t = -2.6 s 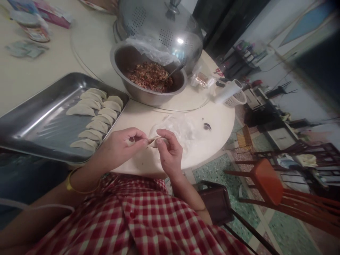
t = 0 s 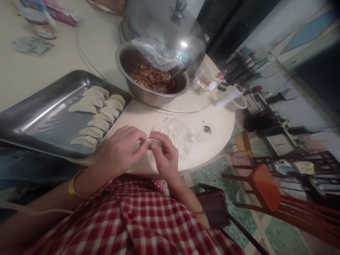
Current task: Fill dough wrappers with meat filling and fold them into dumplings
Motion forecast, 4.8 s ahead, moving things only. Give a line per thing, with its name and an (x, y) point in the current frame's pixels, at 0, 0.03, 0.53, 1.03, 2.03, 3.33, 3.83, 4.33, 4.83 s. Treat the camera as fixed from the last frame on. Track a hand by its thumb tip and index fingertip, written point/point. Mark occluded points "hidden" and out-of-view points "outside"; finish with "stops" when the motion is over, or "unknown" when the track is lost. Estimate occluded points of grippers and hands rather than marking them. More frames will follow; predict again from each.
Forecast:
left hand: (147, 140)/(144, 145) (147, 140)/(144, 145) (144, 145)/(143, 142) (143, 146)/(144, 146) (146, 144)/(144, 142) (141, 140)/(141, 141) (148, 137)/(152, 137) (151, 137)/(152, 139) (154, 138)/(152, 138)
right hand: (153, 143)/(150, 138) (153, 143)/(150, 138) (159, 143)/(155, 139) (158, 142)/(155, 139) (155, 145)/(153, 140) (157, 143)/(156, 136) (156, 144)/(157, 133) (164, 140)/(156, 128) (169, 141)/(158, 126)

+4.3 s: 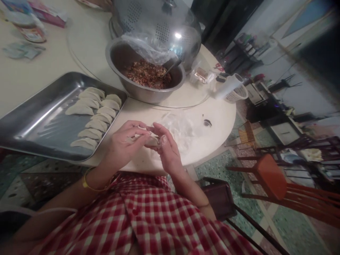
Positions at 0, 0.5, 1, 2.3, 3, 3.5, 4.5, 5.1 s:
left hand: (148, 134)/(149, 137) (152, 135)/(150, 135) (153, 136)/(148, 136) (157, 138)/(149, 135) (157, 138)/(152, 133) (160, 141)/(154, 134) (161, 140)/(156, 139) (161, 140)/(161, 135)
right hand: (161, 137)/(153, 125) (165, 137)/(154, 123) (160, 144)/(155, 139) (162, 149)/(155, 144) (162, 147)/(156, 137) (159, 147)/(155, 139) (162, 146)/(159, 138) (164, 142)/(163, 142)

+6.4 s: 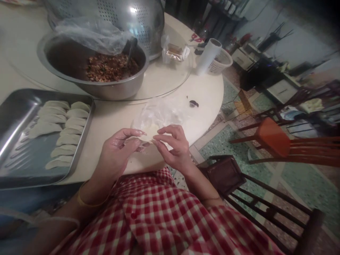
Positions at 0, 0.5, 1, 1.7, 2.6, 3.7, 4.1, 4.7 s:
folded dumpling: (138, 142) (140, 142) (140, 142) (141, 144) (142, 141) (149, 147) (146, 144) (144, 144)
left hand: (145, 140)/(138, 137) (144, 143)/(141, 139) (145, 143)/(142, 139) (149, 144)/(144, 142) (148, 137)/(146, 136) (153, 146)/(154, 143) (144, 144)/(150, 138) (144, 142)/(142, 145)
right hand: (155, 140)/(153, 140) (155, 140)/(152, 140) (156, 140)/(152, 139) (152, 138)/(148, 141) (152, 141)/(145, 137) (165, 120)/(144, 116) (157, 120)/(135, 115) (150, 123)/(130, 116)

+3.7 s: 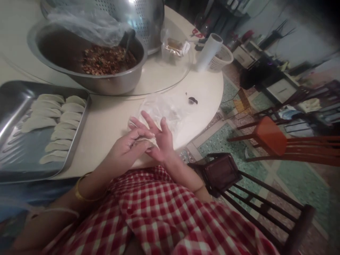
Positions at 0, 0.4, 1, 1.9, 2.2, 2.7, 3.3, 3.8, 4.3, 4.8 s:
folded dumpling: (147, 143) (143, 140) (141, 140) hidden hidden (139, 142) (142, 141) (141, 142) (144, 143) (137, 143)
left hand: (150, 142)/(151, 140) (141, 140)/(147, 134) (141, 138)/(140, 141) (150, 146)/(147, 148) (153, 147)/(150, 147) (141, 137)/(139, 140) (142, 137)/(141, 140) (140, 137)/(137, 141) (145, 139)/(144, 142) (131, 139)/(134, 140)
right hand: (164, 116)/(142, 112) (155, 116)/(133, 111) (148, 119)/(128, 112) (149, 122)/(132, 116) (151, 121)/(135, 115) (151, 120)/(129, 113) (148, 121)/(128, 112) (148, 120)/(128, 112) (145, 123)/(128, 116) (147, 120)/(127, 114)

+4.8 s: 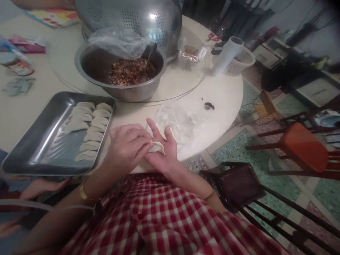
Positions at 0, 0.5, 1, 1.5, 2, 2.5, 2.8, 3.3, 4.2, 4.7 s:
folded dumpling: (155, 147) (154, 147) (151, 146) (125, 144) (114, 144) (118, 144) (118, 144) (123, 143) (121, 142) (125, 142)
left hand: (150, 144)/(153, 145) (145, 145)/(145, 147) (141, 146)/(139, 150) (110, 149)/(112, 151) (95, 147)/(100, 149) (102, 145)/(105, 149) (105, 141)/(110, 142) (116, 137)/(119, 140) (113, 133)/(121, 134) (121, 134)/(126, 138)
right hand: (164, 125)/(147, 119) (165, 126)/(146, 119) (165, 122)/(146, 117) (139, 116)/(116, 111) (127, 116)/(104, 113) (129, 119)/(106, 114) (130, 118)/(108, 112) (131, 119)/(109, 112) (131, 119)/(107, 112) (129, 121)/(109, 113)

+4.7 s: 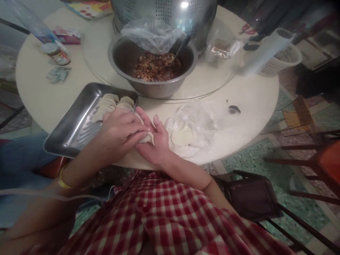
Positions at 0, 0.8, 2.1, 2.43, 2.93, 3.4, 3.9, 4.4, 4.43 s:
left hand: (146, 130)/(148, 134) (139, 130)/(141, 134) (146, 131)/(152, 134) (150, 136)/(151, 141) (153, 140)/(152, 145) (153, 141)/(153, 146) (142, 132)/(143, 137) (139, 132)/(137, 140) (138, 132)/(138, 139)

